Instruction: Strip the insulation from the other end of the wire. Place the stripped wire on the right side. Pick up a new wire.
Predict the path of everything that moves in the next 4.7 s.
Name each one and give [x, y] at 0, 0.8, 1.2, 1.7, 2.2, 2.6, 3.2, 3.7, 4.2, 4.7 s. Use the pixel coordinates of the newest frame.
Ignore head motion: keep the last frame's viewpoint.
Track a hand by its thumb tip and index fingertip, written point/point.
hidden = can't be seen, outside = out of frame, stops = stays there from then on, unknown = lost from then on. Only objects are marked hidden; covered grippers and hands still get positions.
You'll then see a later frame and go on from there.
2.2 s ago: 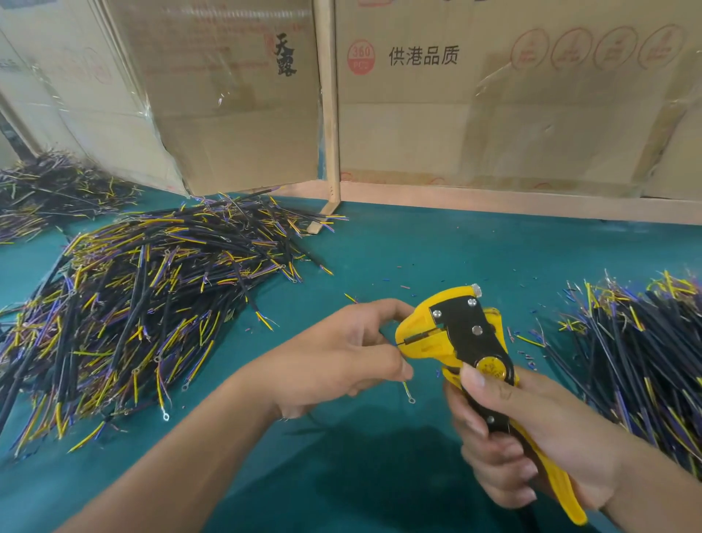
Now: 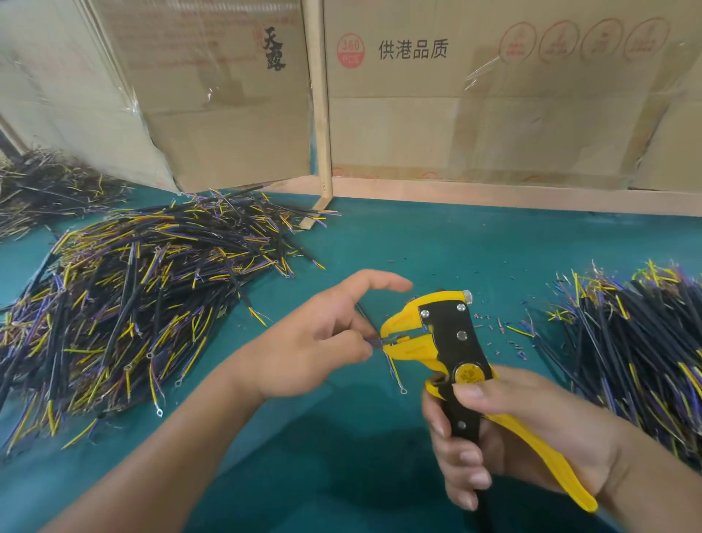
yellow and black wire stripper: [465, 367] [471, 351] [483, 336] [475, 334] [499, 324] [520, 311] [493, 378] [512, 374] [468, 336] [468, 338]
black cable with yellow and purple leads: hidden hidden [359, 319] [402, 339] [417, 358] [430, 325] [586, 324] hidden hidden hidden
right hand: [444, 402]/[436, 439] [453, 364]/[468, 416] [456, 340]/[476, 396] [433, 347]/[415, 358] [449, 337]/[450, 349] [463, 315]/[474, 328] [459, 319]/[436, 321] [486, 319]/[445, 327] [454, 318]/[426, 342] [452, 321]/[426, 344]

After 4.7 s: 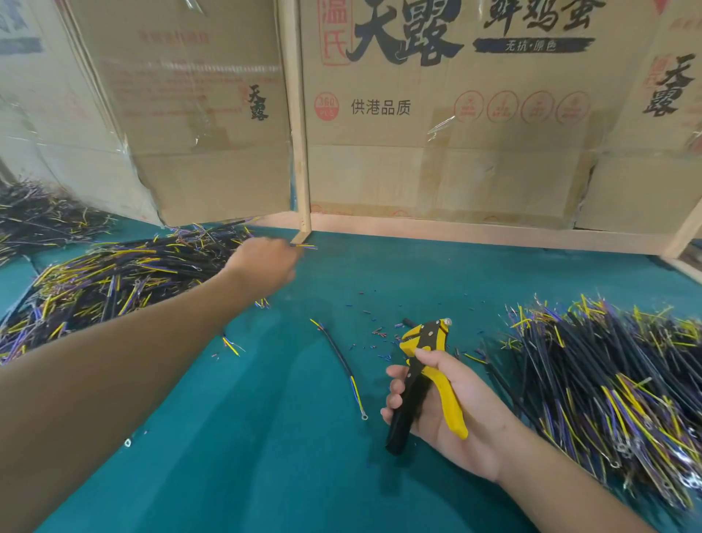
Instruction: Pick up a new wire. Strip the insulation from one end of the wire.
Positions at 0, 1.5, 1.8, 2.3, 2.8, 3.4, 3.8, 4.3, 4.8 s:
black cable with yellow and purple leads: [267, 284] [324, 332] [338, 316] [336, 318] [337, 318] [325, 331] [325, 331] [333, 337] [334, 335]
left hand: [285, 262]/[287, 255] [332, 295]/[339, 313] [342, 309]/[348, 306] [346, 315]/[357, 305] [347, 316]/[354, 313] [365, 336]/[344, 338] [372, 345]/[358, 338] [376, 344]/[368, 350] [363, 322]/[367, 348]

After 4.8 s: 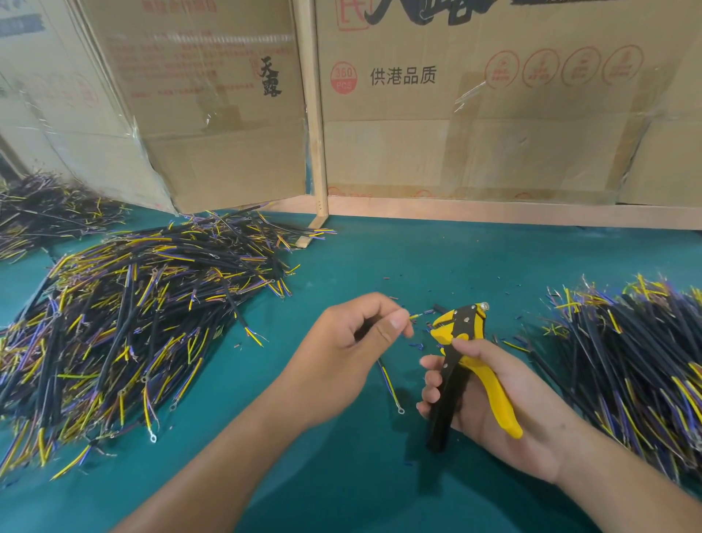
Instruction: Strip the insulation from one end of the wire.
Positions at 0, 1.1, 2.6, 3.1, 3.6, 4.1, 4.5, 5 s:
yellow and black wire stripper: [460, 348] [460, 349] [460, 348] [461, 349] [461, 348] [460, 349] [466, 337] [459, 363]
black cable with yellow and purple leads: [370, 324] hidden [384, 315] [386, 303] [392, 309] [386, 330] [368, 310] [363, 313]
left hand: [401, 309]/[407, 338] [391, 327]/[381, 336] [377, 305]/[402, 326] [390, 302]/[414, 289] [393, 307]/[398, 307] [397, 336]/[410, 336] [387, 314]/[403, 316] [381, 307]/[394, 312]
right hand: [446, 341]/[417, 362] [445, 339]/[416, 362] [446, 340]/[416, 364] [446, 341]/[417, 362] [446, 342]/[417, 361] [447, 341]/[418, 363] [447, 386]/[415, 357] [433, 410]/[416, 397]

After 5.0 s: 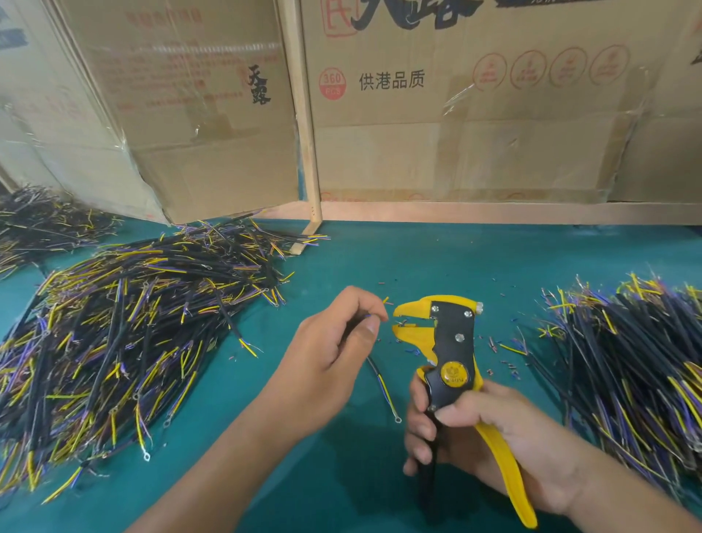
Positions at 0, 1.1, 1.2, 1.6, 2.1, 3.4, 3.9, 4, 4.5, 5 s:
yellow and black wire stripper: [453, 371] [465, 369] [465, 368] [464, 368] [492, 342] [455, 377] [454, 384] [454, 385] [453, 393] [467, 374]
black cable with yellow and purple leads: [355, 323] [363, 330] [363, 331] [362, 333] [313, 310] [341, 386] [377, 336] [377, 338] [371, 335] [371, 334]
left hand: [373, 317]/[387, 321] [380, 332]/[390, 327] [378, 333]/[388, 325] [381, 335]/[388, 325] [344, 296]/[336, 293] [349, 291]/[345, 324] [365, 306]/[361, 339] [369, 307]/[362, 341] [356, 310]/[373, 335] [360, 303]/[371, 330]
right hand: [428, 421]/[411, 408] [431, 372]/[445, 425] [431, 372]/[445, 425] [431, 370]/[448, 425] [458, 338]/[460, 380] [428, 385]/[412, 416] unknown

